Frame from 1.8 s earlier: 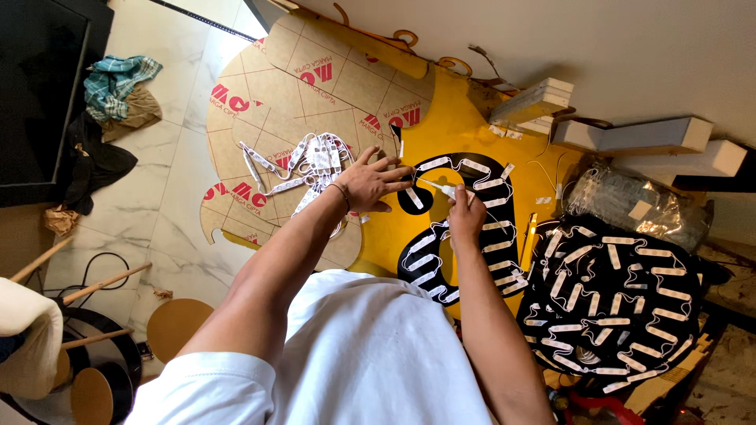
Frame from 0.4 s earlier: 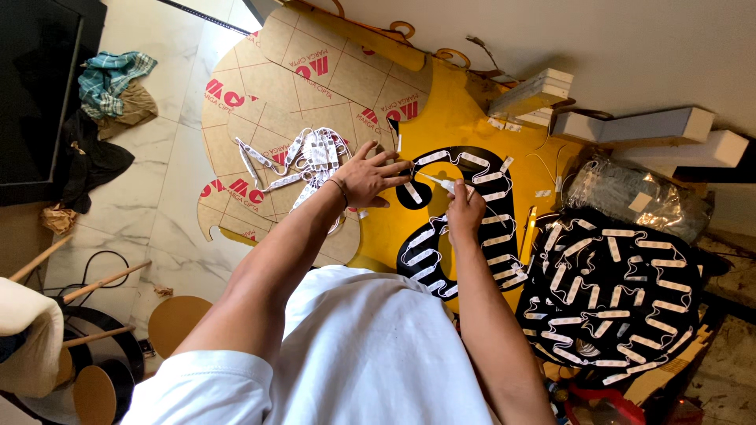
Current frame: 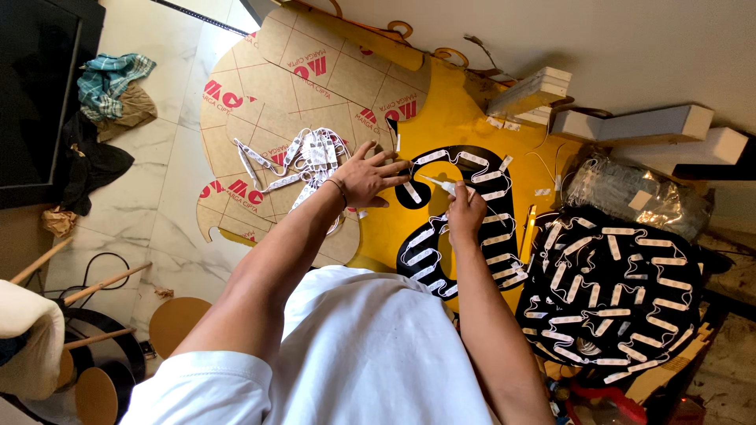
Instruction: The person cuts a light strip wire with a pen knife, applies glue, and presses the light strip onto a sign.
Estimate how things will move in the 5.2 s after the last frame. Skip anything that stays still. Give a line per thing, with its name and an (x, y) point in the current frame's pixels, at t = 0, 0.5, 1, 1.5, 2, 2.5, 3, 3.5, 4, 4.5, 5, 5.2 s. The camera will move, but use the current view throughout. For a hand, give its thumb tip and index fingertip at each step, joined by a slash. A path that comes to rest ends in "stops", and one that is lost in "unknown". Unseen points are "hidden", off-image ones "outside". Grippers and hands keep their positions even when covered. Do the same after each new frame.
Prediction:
small white glue bottle: (451, 188) (451, 187) (478, 218) (484, 283) (487, 316) (484, 317) (484, 316) (485, 318) (486, 316) (486, 309) stops
right hand: (461, 181)/(450, 197) (461, 181)/(450, 195) (478, 224)/(473, 219) (470, 283)/(477, 276) (481, 314)/(488, 309) (478, 314)/(487, 310) (480, 312)/(489, 309) (479, 312)/(489, 308) (480, 313)/(486, 308) (481, 306)/(488, 302) stops

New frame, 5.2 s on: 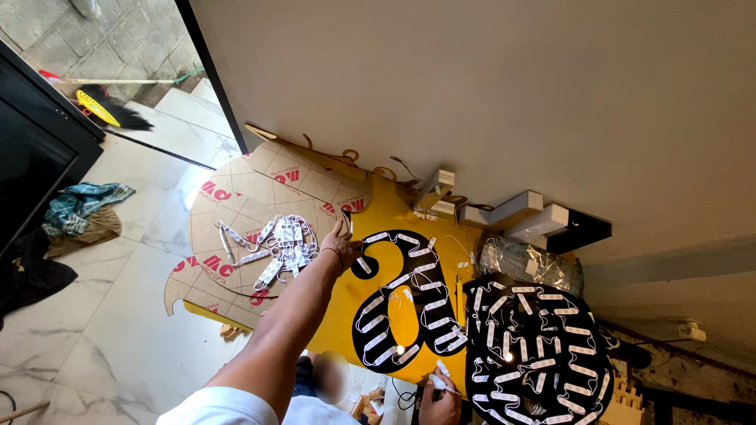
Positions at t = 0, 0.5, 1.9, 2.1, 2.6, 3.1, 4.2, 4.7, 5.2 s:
small white glue bottle: (438, 382) (439, 381) (439, 381) (439, 382) (439, 373) (420, 332) (408, 340) (410, 334) (392, 294)
left hand: (348, 270)/(362, 255) (353, 266)/(362, 254) (351, 266)/(362, 254) (350, 267)/(363, 255) (344, 264)/(366, 253) (308, 277)/(307, 281) (353, 280)/(361, 252) (350, 280)/(365, 254) (348, 272)/(357, 256)
right hand: (432, 379)/(437, 375) (433, 379)/(438, 373) (433, 379)/(438, 374) (432, 381)/(438, 374) (431, 371)/(439, 364) (412, 330)/(416, 325) (402, 342)/(406, 332) (403, 337)/(406, 327) (387, 300)/(387, 296)

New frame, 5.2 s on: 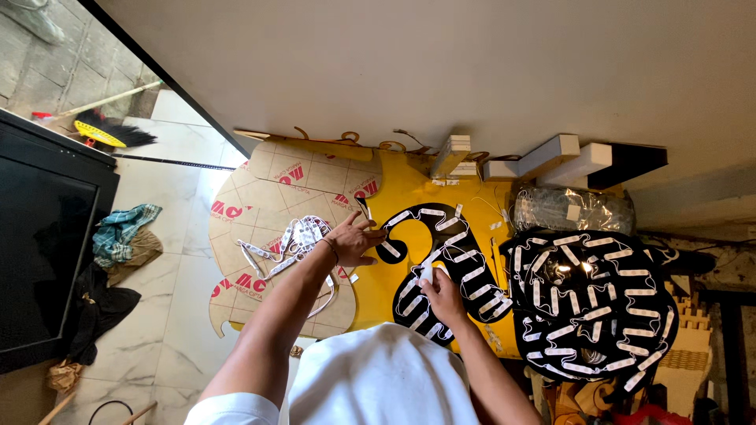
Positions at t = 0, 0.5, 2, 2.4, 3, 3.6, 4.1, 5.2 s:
small white glue bottle: (426, 273) (423, 260) (435, 267) (447, 306) (450, 311) (466, 335) (466, 331) (467, 329)
right hand: (422, 280)/(421, 275) (427, 262)/(425, 275) (435, 273)/(432, 282) (440, 311)/(443, 301) (442, 313)/(444, 304) (458, 335)/(466, 327) stops

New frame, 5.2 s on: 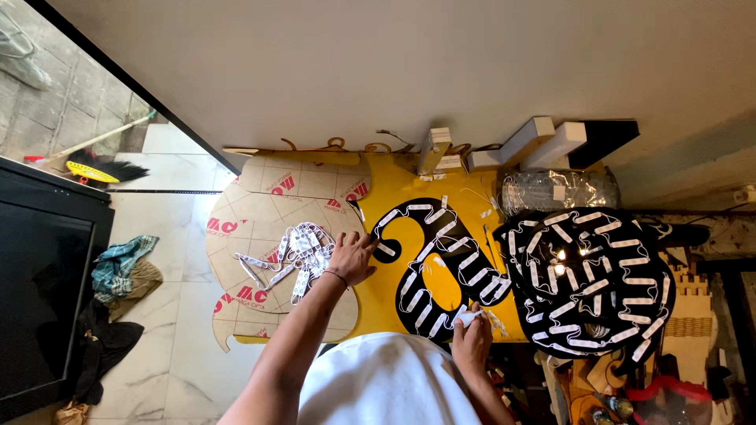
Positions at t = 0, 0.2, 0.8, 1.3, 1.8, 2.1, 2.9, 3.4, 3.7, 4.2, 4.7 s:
small white glue bottle: (468, 318) (466, 318) (467, 321) (467, 320) (471, 319) (468, 324) (476, 326) (486, 321) (493, 321) (483, 316) (484, 289)
black letter 'a' sign with LED strip: (439, 262) (439, 262) (439, 262) (439, 262) (439, 262) (436, 272) (430, 287) (432, 288) (431, 290) (417, 311) (404, 270)
left hand: (378, 270)/(380, 239) (378, 269)/(380, 240) (376, 270)/(381, 241) (376, 270)/(380, 238) (378, 289)/(374, 251) (375, 306)/(372, 266) (366, 347)/(366, 305) (392, 271)/(376, 248) (394, 264)/(375, 256) (352, 298)/(356, 302) (354, 315)/(356, 312)
right hand: (458, 319)/(466, 311) (458, 320)/(469, 308) (457, 323)/(467, 315) (457, 322)/(468, 311) (460, 322)/(472, 309) (458, 327)/(470, 311) (467, 324)/(489, 313) (476, 322)/(498, 311) (485, 321)/(503, 312) (473, 317)/(485, 302) (477, 292)/(486, 270)

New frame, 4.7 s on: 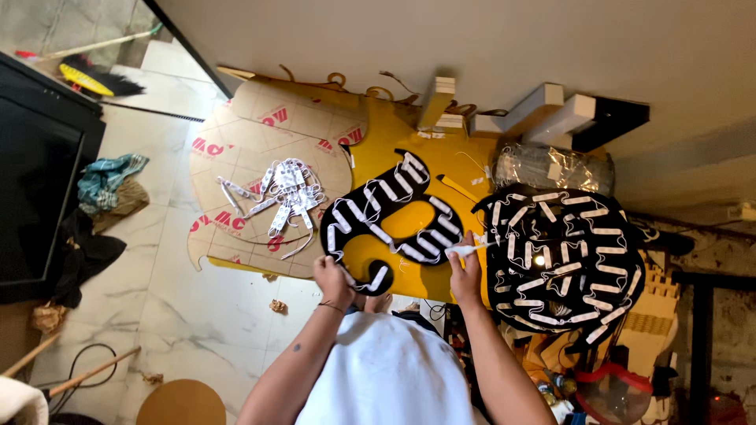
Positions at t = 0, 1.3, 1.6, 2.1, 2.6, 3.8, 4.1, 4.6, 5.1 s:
small white glue bottle: (462, 250) (438, 247) (429, 238) (406, 247) (400, 224) stops
black letter 'a' sign with LED strip: (387, 223) (408, 194) stops
left hand: (330, 257)/(333, 255) (354, 279)/(357, 259) (367, 281)/(376, 252) (351, 276)/(361, 248) (349, 278)/(360, 250) (351, 282)/(360, 250) (353, 283)/(361, 251) (360, 285)/(365, 251) (363, 284)/(366, 253)
right hand: (454, 252)/(467, 233) (430, 250)/(433, 241) (421, 242)/(426, 234) (399, 248)/(402, 243) (404, 238)/(415, 230) (371, 250)/(368, 245) stops

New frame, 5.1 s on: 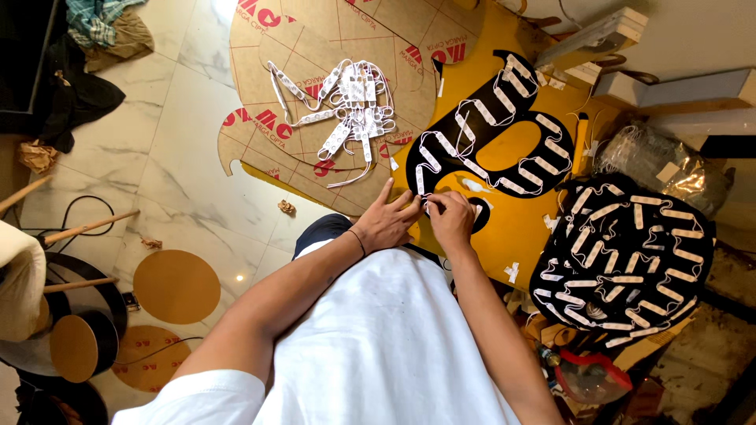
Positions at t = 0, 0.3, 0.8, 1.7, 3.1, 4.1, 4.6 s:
small white glue bottle: (472, 185) (472, 185) (472, 185) (473, 185) (473, 209) stops
right hand: (430, 204)/(427, 199) (429, 202)/(427, 197) (430, 201)/(426, 198) (464, 194)/(489, 179) (476, 205)/(473, 221) stops

